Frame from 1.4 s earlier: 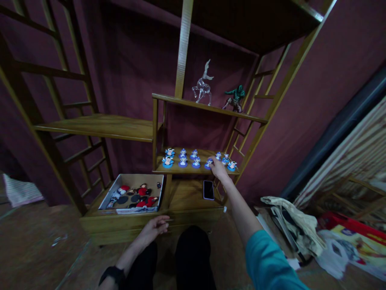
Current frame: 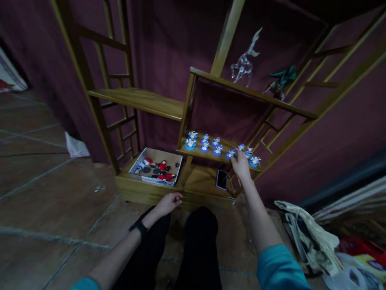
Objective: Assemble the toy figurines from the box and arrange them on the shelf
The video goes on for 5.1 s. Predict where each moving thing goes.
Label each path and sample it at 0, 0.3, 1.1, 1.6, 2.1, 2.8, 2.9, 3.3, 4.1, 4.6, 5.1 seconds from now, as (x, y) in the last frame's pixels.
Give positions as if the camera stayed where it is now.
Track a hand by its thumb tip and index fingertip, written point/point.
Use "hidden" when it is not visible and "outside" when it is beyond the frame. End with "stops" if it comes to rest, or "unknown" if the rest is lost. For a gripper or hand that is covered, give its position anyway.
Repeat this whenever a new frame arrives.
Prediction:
blue and white duck figurine with red base: (147, 162) (147, 162) (147, 162) (147, 162) (147, 162) (147, 162) (146, 162) (145, 163) (160, 163) (169, 184) (175, 190)
left hand: (182, 202)/(184, 200) (177, 210)/(180, 208) unknown
right hand: (233, 158)/(235, 149) (233, 173)/(240, 161) (181, 188)/(176, 184) (172, 177)/(167, 175) (168, 171)/(164, 169) (154, 161)/(150, 160) (149, 161)/(146, 159) (146, 166)/(145, 163) (157, 165)/(159, 161) (166, 186)/(167, 179) (178, 190)/(179, 187)

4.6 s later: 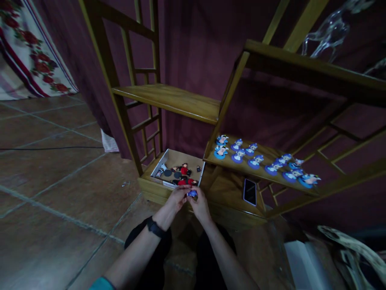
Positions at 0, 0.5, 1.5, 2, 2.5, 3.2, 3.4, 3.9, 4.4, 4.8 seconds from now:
blue and white duck figurine with red base: (192, 194) (200, 202) (202, 201) (202, 201) (201, 203) (201, 204) (201, 203) (202, 204) (197, 196) (200, 199)
left hand: (192, 190)/(191, 187) (193, 204)/(191, 200) (200, 206)/(202, 201) (199, 203)/(198, 202) (198, 203)/(195, 204) (197, 205)/(195, 205) (198, 205)/(196, 205) (200, 209)/(198, 207) (197, 203)/(198, 201) (200, 207)/(199, 202)
right hand: (190, 198)/(191, 190) (205, 207)/(205, 202) (204, 204)/(206, 198) (204, 205)/(205, 198) (203, 207)/(203, 199) (203, 208)/(202, 200) (203, 207)/(203, 200) (205, 210)/(203, 202) (208, 207)/(207, 198) (207, 207)/(206, 199)

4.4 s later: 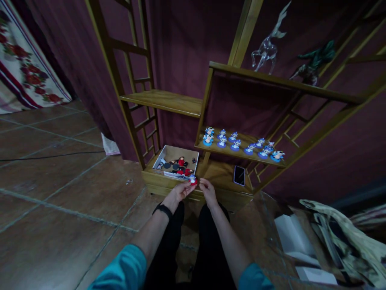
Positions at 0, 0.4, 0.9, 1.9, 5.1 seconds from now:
left hand: (192, 183)/(193, 182) (195, 185)/(194, 182) (196, 188)/(194, 184) (196, 187)/(192, 183) (182, 163)/(183, 162)

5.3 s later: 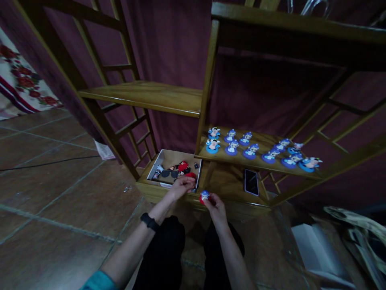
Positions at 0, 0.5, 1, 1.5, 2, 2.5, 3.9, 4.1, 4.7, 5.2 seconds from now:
left hand: (194, 185)/(195, 181) (202, 208)/(201, 200) (201, 210)/(200, 204) (200, 207)/(199, 199) (201, 207)/(200, 198) (201, 208)/(199, 199) (198, 204)/(196, 197) (198, 204)/(196, 196) (199, 204)/(198, 197) (202, 208)/(200, 196)
right hand: (205, 199)/(205, 195) (203, 204)/(201, 201) (200, 208)/(199, 207) (204, 208)/(202, 202) (204, 209)/(204, 198) (203, 210)/(202, 201) (209, 206)/(206, 200) (210, 206)/(206, 202) (209, 204)/(206, 201) (206, 205)/(204, 200)

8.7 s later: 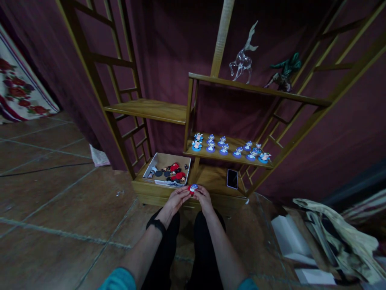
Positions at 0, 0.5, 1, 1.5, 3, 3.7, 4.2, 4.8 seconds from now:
blue and white duck figurine with red base: (192, 189) (193, 189) (194, 190) (194, 189) (193, 192) (195, 191) (206, 188) (240, 137)
right hand: (195, 191)/(196, 187) (194, 192)/(194, 187) (194, 192)/(195, 186) (194, 192)/(194, 186) (194, 195)/(194, 189) (196, 195)/(195, 189) (209, 189)/(208, 182) (242, 137)/(240, 132)

